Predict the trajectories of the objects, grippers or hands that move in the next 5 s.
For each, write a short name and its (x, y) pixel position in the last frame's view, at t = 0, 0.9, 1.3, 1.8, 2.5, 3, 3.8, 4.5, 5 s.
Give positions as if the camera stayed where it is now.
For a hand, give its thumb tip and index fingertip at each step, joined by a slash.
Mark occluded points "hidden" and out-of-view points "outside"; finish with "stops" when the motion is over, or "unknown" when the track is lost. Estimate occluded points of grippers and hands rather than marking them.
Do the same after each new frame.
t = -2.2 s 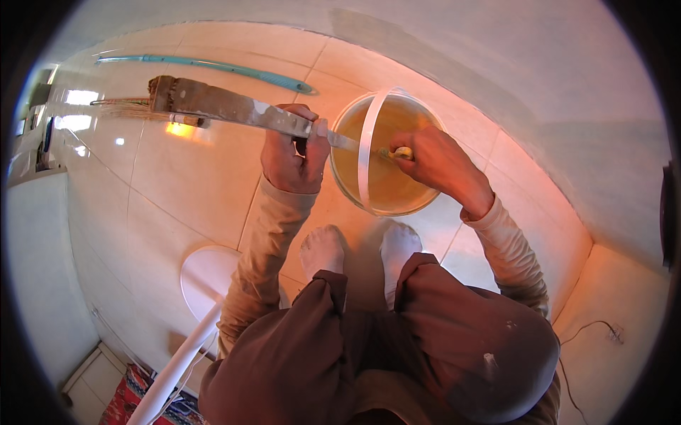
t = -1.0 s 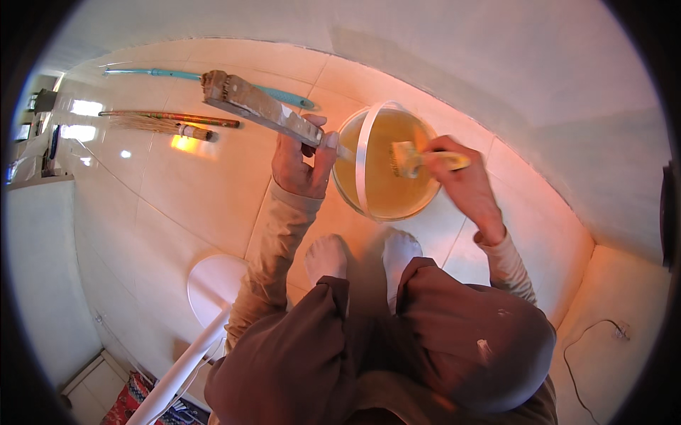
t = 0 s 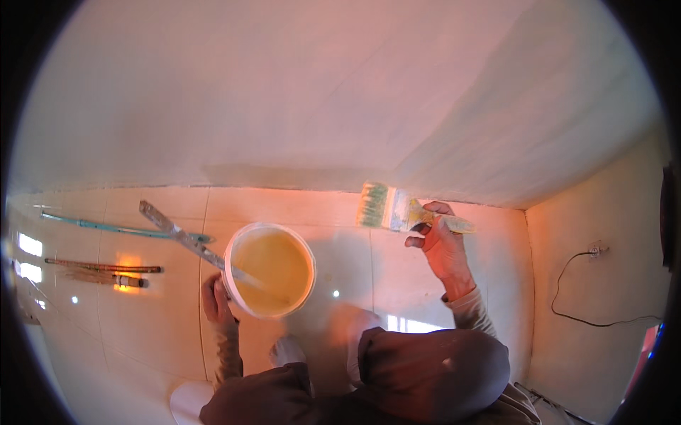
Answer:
yellow-handled paintbrush: (410, 214) (428, 183) (429, 147) (457, 101) (437, 125) (433, 133) (515, 40) (552, 22) (533, 53)
left hand: (216, 285)/(218, 275) (245, 348)/(245, 346) (314, 353)/(314, 349) (318, 350)/(312, 345) (316, 350)/(309, 344) (316, 350)/(309, 344) (312, 345)/(310, 346) (315, 352)/(309, 347) (315, 352)/(309, 347)
right hand: (439, 219)/(429, 205) (432, 190)/(429, 176) (433, 154)/(429, 144) (457, 115)/(454, 106) (451, 131)/(442, 118) (429, 147)/(429, 137) (511, 60)/(511, 43) (553, 37)/(555, 20) (533, 62)/(532, 47)

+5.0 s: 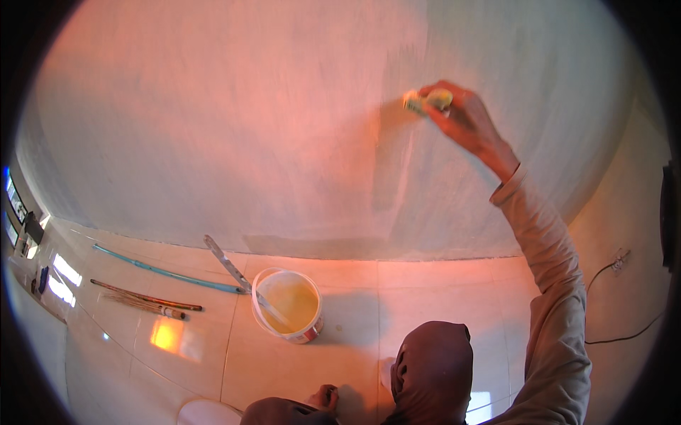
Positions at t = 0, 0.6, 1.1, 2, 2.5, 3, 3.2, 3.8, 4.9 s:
yellow-handled paintbrush: (426, 102) (408, 187) (421, 169) (405, 196) (393, 234) (388, 208) (381, 234) (392, 203) (386, 247)
right hand: (427, 108)/(424, 98) (413, 195)/(404, 187) (418, 182)/(412, 171) (407, 211)/(403, 205) (395, 246)/(389, 240) (390, 220)/(385, 215) (382, 247)/(380, 241) (394, 218)/(389, 214) (387, 261)/(383, 256)

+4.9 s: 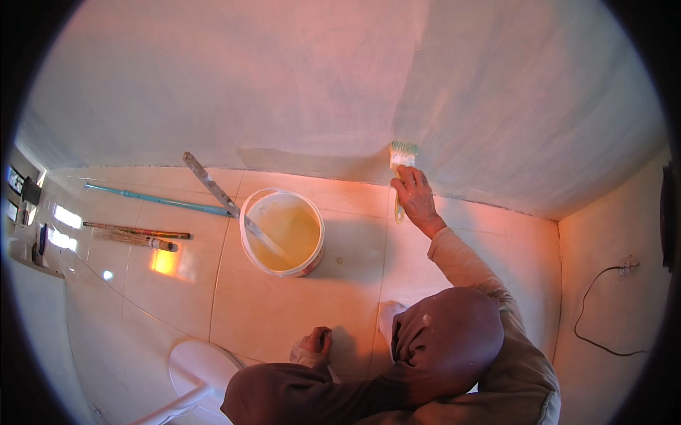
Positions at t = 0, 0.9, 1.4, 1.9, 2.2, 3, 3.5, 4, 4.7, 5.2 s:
yellow-handled paintbrush: (401, 174) (405, 183) (420, 162) (411, 163) (433, 144) (437, 125) (430, 138) (421, 140) (453, 97) (409, 190)
right hand: (400, 191)/(398, 185) (404, 197)/(401, 191) (426, 173)/(418, 164) (410, 176)/(406, 170) (432, 153)/(429, 148) (441, 133)/(436, 126) (428, 156)/(424, 147) (435, 149)/(421, 131) (454, 115)/(447, 103) (408, 203)/(406, 197)

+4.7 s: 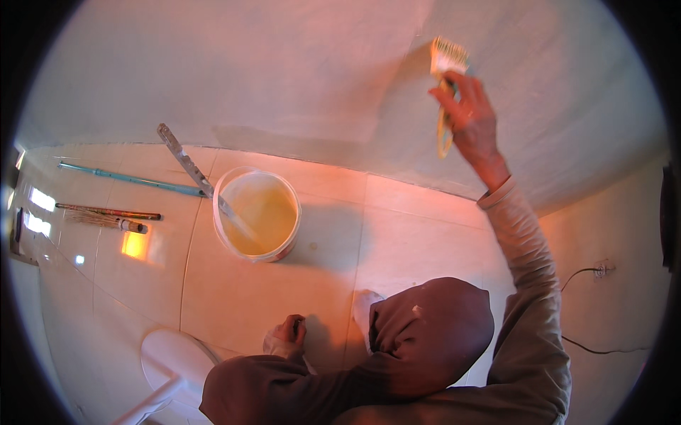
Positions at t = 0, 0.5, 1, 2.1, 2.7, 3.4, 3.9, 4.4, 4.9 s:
yellow-handled paintbrush: (446, 87) (388, 177) (462, 83) hidden outside outside hidden (529, 13) hidden
left hand: (303, 325)/(299, 320) (304, 325)/(300, 321) (304, 323)/(299, 317) (301, 317)/(297, 310) (301, 309)/(297, 302) (300, 308)/(296, 302) (300, 313)/(297, 307) (297, 315)/(295, 310) unknown
right hand: (445, 105)/(439, 92) (386, 191)/(384, 184) (461, 95)/(454, 73) unknown

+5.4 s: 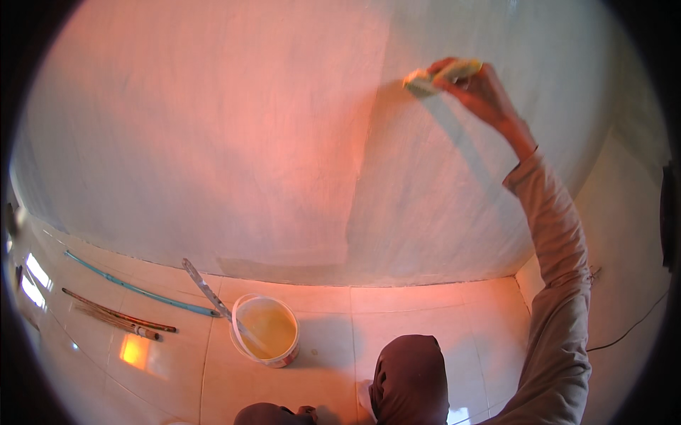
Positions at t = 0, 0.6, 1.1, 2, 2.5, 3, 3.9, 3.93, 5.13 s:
yellow-handled paintbrush: (438, 76) (436, 95) (475, 12) (431, 139) (405, 198) (443, 79) (428, 202) (432, 198) (392, 252)
right hand: (439, 82)/(435, 73) (437, 97)/(433, 85) (467, 18)/(462, 8) outside (413, 198)/(405, 190) (434, 69)/(430, 61) (430, 212)/(424, 200) (434, 205)/(428, 192) (391, 267)/(387, 260)

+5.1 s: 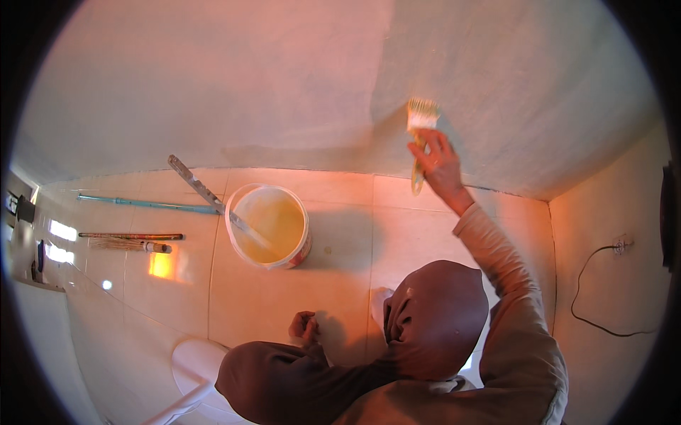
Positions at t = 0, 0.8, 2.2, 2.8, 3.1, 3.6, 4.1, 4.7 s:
yellow-handled paintbrush: (420, 138) (393, 192) (304, 224) (313, 217) (348, 202) (405, 75) hidden hidden
white plastic paint bucket: (269, 226) (269, 226) (297, 235) (301, 236) (309, 240) (305, 236) (300, 231) (302, 232)
paint-stained wooden stirring stick: (214, 201) (214, 201) (236, 205) (238, 198) (247, 199) stops
left hand: (312, 320)/(312, 316) (238, 255)/(245, 255) (289, 266)/(271, 254) (269, 265)/(262, 258) (276, 257)/(269, 259) (270, 248)/(268, 251) (267, 245)/(265, 251) (267, 242)/(265, 247)
right hand: (418, 156)/(415, 147) (399, 184)/(393, 181) (302, 227)/(308, 225) (310, 219)/(311, 217) (374, 180)/(356, 188) (448, 68)/(427, 68) unknown

